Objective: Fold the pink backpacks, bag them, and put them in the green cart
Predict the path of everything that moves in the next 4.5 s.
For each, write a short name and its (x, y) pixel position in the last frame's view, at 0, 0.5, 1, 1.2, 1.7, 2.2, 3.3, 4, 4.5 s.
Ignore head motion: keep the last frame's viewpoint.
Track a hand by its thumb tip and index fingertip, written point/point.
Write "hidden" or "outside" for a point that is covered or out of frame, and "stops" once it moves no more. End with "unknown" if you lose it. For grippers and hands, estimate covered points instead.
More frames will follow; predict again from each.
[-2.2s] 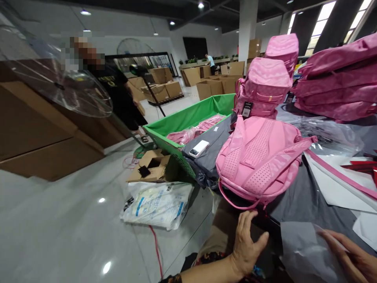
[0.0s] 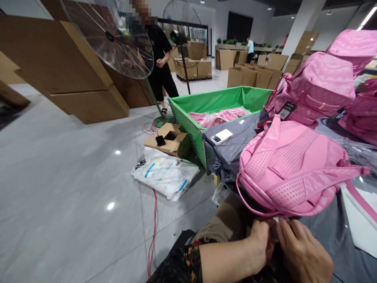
translucent wrapping paper sheet: (275, 228) (283, 225) (280, 224) (280, 223) (281, 232) (284, 224) (282, 244) (293, 238) (288, 234)
left hand: (278, 220)/(276, 219) (280, 225)/(272, 217) (278, 220)/(271, 222) (284, 218)/(278, 223) (281, 230)/(280, 223) (293, 229)/(293, 225) (282, 226)/(282, 227) (297, 232)/(290, 223) (292, 228)/(289, 217)
right hand: (285, 229)/(279, 221) (283, 240)/(280, 230) (286, 221)/(286, 227) (284, 229)/(280, 223) (286, 225)/(286, 227) (289, 222)/(286, 226) unknown

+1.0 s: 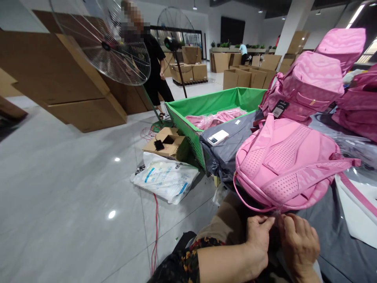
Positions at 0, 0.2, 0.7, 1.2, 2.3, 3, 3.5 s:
translucent wrapping paper sheet: (277, 219) (276, 218) (277, 226) (280, 218) (280, 239) (288, 230) (284, 227)
left hand: (274, 215)/(268, 218) (279, 212)/(275, 218) (276, 224)/(276, 218) (287, 222)/(289, 219) (279, 221)/(279, 221) (291, 225)/(286, 217) (286, 221)/(285, 211)
right hand: (281, 215)/(282, 221) (280, 223)/(276, 218) (281, 218)/(282, 221) (284, 216)/(282, 221) unknown

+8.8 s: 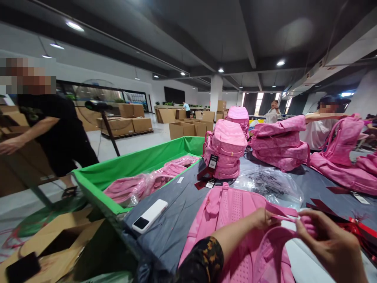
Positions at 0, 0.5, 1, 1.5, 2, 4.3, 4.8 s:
pink backpack: (236, 236) (238, 244) (234, 239) (237, 234) outside hidden (240, 256)
right hand: (291, 229)/(294, 220) (284, 198)/(284, 193) (249, 199)/(251, 192) (253, 211)/(253, 200) (256, 243)/(256, 233) (211, 194)/(213, 190) (230, 223)/(225, 218)

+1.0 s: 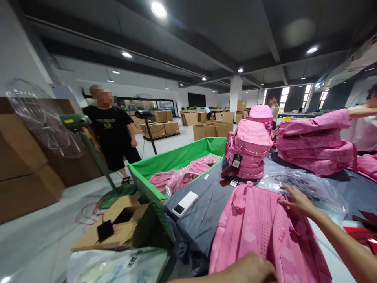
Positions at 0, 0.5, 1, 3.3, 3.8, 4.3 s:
pink backpack: (262, 236) (265, 231) (274, 280) hidden (268, 253) (266, 258)
right hand: (277, 199)/(279, 192) (282, 211)/(282, 200) (287, 243)/(285, 234) (236, 191)/(237, 188) (257, 220)/(251, 214) (260, 227)/(256, 221)

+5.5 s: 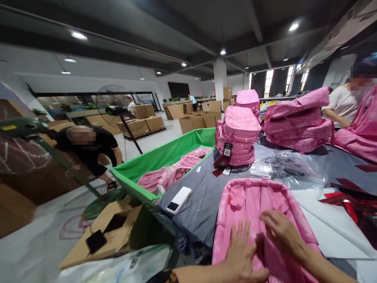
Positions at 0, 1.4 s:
pink backpack: (262, 232) (260, 212)
clear plastic bag: (290, 170) (276, 165)
left hand: (270, 275)/(263, 231) (278, 223)/(270, 198)
right hand: (267, 229)/(259, 224) (289, 151)/(295, 158)

